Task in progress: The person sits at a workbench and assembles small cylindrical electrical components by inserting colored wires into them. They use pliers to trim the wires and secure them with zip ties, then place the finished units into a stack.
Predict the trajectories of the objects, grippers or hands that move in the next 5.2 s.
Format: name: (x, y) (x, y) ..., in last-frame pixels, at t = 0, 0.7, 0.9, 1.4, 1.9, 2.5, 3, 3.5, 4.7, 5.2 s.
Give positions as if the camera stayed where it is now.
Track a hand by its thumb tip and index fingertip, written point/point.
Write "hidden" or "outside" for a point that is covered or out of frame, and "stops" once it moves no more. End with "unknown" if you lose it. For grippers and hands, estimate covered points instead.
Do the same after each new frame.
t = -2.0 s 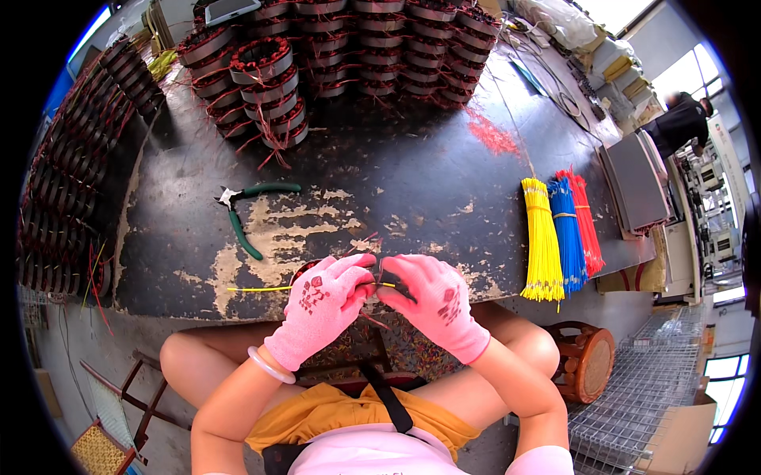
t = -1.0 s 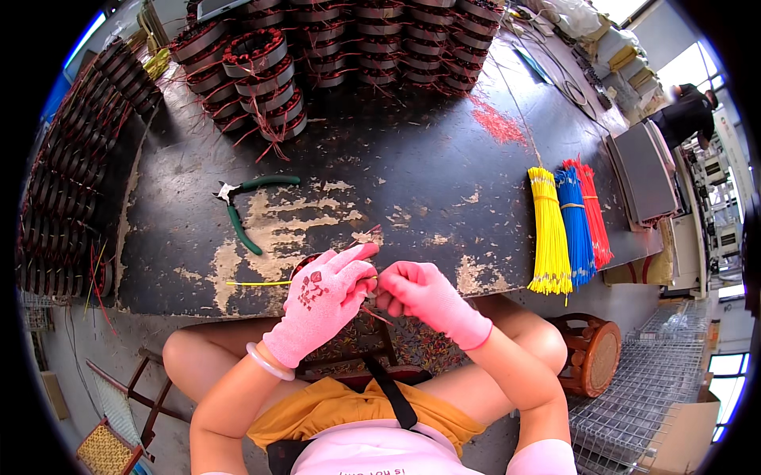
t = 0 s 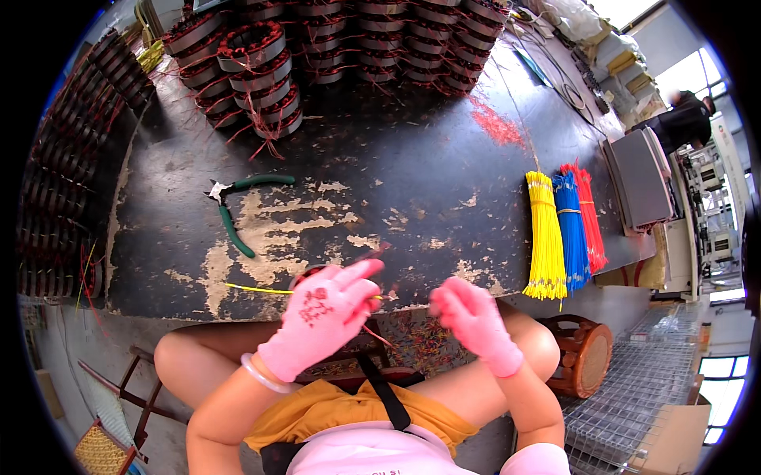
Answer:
left hand: (365, 305)/(368, 295) (357, 294)/(359, 285) (358, 295)/(362, 284) (360, 296)/(363, 285) (361, 295)/(362, 285) (329, 291)/(338, 274) (328, 274)/(334, 254) (327, 270)/(331, 248) (345, 282)/(350, 263) (356, 286)/(359, 273)
right hand: (436, 292)/(430, 305) (386, 295)/(388, 265) (377, 291)/(381, 271) (380, 301)/(381, 279) (377, 297)/(384, 282) (375, 293)/(374, 284) (445, 268)/(446, 261) (557, 284)/(560, 297) (374, 285)/(374, 277) (379, 279)/(376, 268)

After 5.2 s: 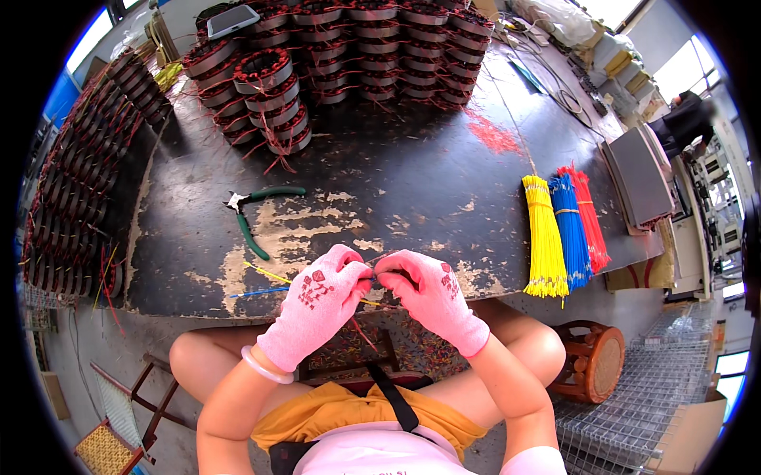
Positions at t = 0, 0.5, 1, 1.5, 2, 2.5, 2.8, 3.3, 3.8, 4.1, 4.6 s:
right hand: (384, 278)/(381, 270) (389, 290)/(395, 260) (391, 289)/(387, 281) (387, 282)/(396, 267) (387, 290)/(392, 277) (386, 290)/(386, 269) (392, 295)/(390, 282) (430, 291)/(442, 302) (384, 290)/(380, 298) (391, 298)/(388, 279) (393, 297)/(387, 274)

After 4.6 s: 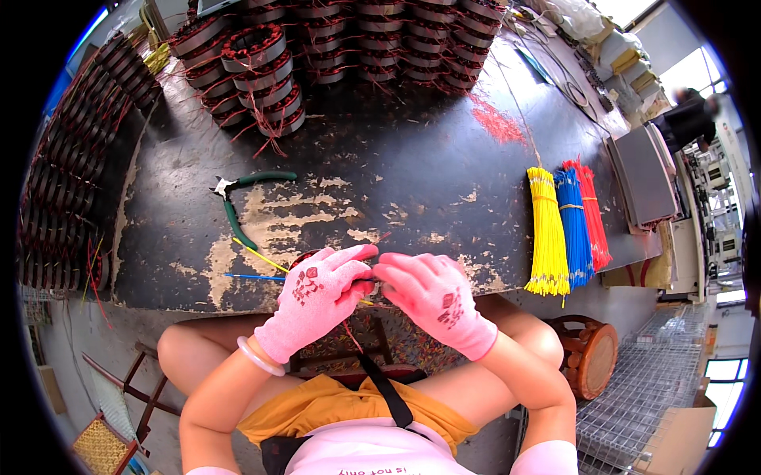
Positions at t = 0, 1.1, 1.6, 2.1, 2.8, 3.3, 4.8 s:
ring-shaped motor stator with red windings: (319, 278) (323, 284) (314, 280) (320, 279) (317, 279) (396, 251) hidden
red wire: hidden hidden hidden hidden (583, 217) (478, 237) (299, 281)
left hand: (361, 286)/(368, 275) (320, 272)/(333, 249) (312, 267)/(324, 246) (315, 268)/(328, 247) (315, 266)/(326, 247) (431, 299)/(459, 254) (336, 273)/(348, 255)
right hand: (389, 292)/(383, 268) (563, 250)/(563, 254) (586, 241)/(589, 249) (591, 235)/(597, 238) (598, 252)/(599, 256) (538, 271)/(544, 270) (376, 273)/(375, 261)

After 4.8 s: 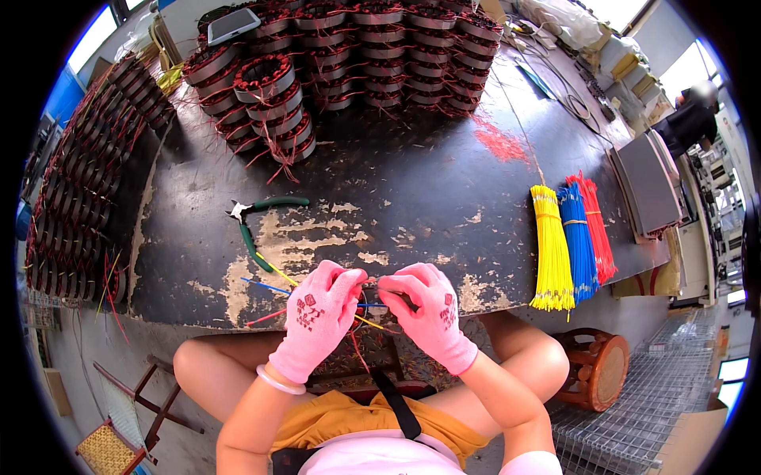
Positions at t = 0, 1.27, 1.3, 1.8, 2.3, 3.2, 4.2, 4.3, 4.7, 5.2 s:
red wire: (313, 300) (320, 294) stops
left hand: (347, 293)/(359, 275) (369, 297)/(372, 287) (370, 297)/(372, 287) (371, 298)/(375, 289) (373, 298)/(377, 290) stops
right hand: (385, 293)/(384, 282) (391, 288)/(394, 263) (391, 292)/(392, 264) (390, 295)/(386, 293) (385, 288)/(386, 281) (393, 294)/(393, 285) (388, 290)/(387, 295) (395, 293)/(397, 288) (400, 296)/(392, 301) (395, 294)/(394, 297)

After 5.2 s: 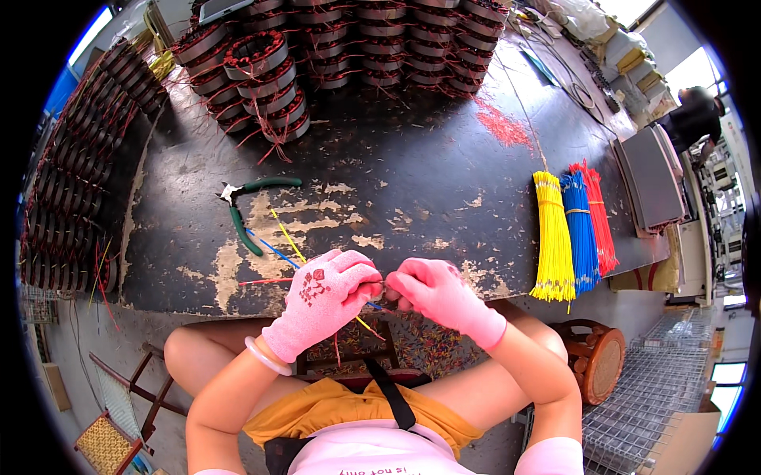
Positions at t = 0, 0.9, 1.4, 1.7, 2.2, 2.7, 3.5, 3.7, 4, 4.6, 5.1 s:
ring-shaped motor stator with red windings: hidden (325, 286) (326, 287) (332, 286) (318, 264) (317, 249) stops
yellow wire: (320, 278) (318, 282) (315, 279) (316, 272) (309, 258) (311, 241) (312, 242) (311, 249) stops
blue wire: (315, 278) (312, 282) (311, 284) (307, 276) (313, 261) (309, 241) (311, 242) (306, 249) stops
red wire: (313, 280) (304, 289) (301, 293) (309, 292) (304, 266) (306, 244) (309, 247) (306, 258) stops
green-handled cutting pliers: (246, 202) (246, 202) (246, 202) (249, 202) (417, 244) (423, 286) (413, 276) (422, 272) (414, 283) (416, 281) (411, 272)
left hand: (371, 287)/(373, 279) (329, 319)/(343, 259) (345, 323)/(342, 261) (356, 321)/(343, 261) (338, 302)/(327, 231) (319, 289)/(334, 218) (323, 288)/(335, 216) (321, 290)/(318, 218) (320, 292)/(323, 222) unknown
right hand: (391, 280)/(390, 283) (374, 273)/(383, 270) (294, 228)/(313, 198) (252, 237)/(282, 186) (430, 259)/(395, 250) (425, 294)/(405, 301) (412, 283)/(400, 293) (424, 281)/(405, 295) (421, 289)/(401, 304) (422, 285)/(406, 298) (415, 280)/(405, 295)

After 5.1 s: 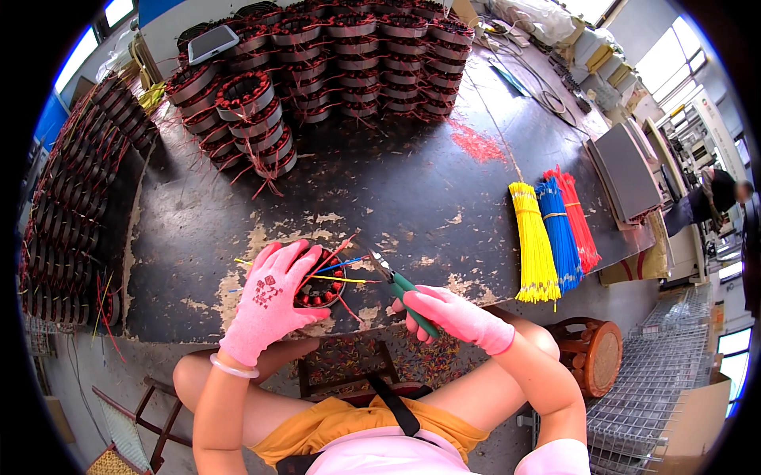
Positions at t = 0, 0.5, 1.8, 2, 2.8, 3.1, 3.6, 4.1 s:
ring-shaped motor stator with red windings: (314, 277) (308, 280) (307, 277) (294, 276) (295, 277) (286, 278) (215, 289) (186, 301)
yellow wire: (307, 275) (298, 282) (296, 283) (285, 286) (285, 288) (276, 287) (206, 301) (182, 301)
blue wire: (301, 277) (297, 283) (297, 283) (290, 285) (292, 281) (282, 283) (211, 291) (179, 300)
red wire: (304, 281) (300, 300) (300, 299) (298, 300) (300, 301) (290, 301) (219, 311) (184, 317)
green-handled cutting pliers: (401, 289) (402, 296) (402, 282) (404, 295) (390, 292) (401, 278) (429, 238) (237, 228)
left hand: (320, 314)/(317, 251) (324, 313)/(305, 248) (321, 309)/(299, 247) (320, 297)/(279, 246) (323, 295)/(278, 249) (311, 297)/(267, 249) (236, 310)/(197, 265) (204, 318)/(170, 276)
right hand: (405, 295)/(398, 311) (409, 302)/(395, 315) (404, 287)/(395, 302) (408, 298)/(389, 314) (386, 292)/(382, 312) (402, 284)/(390, 295) (416, 258)/(445, 237) (235, 258)/(253, 211)

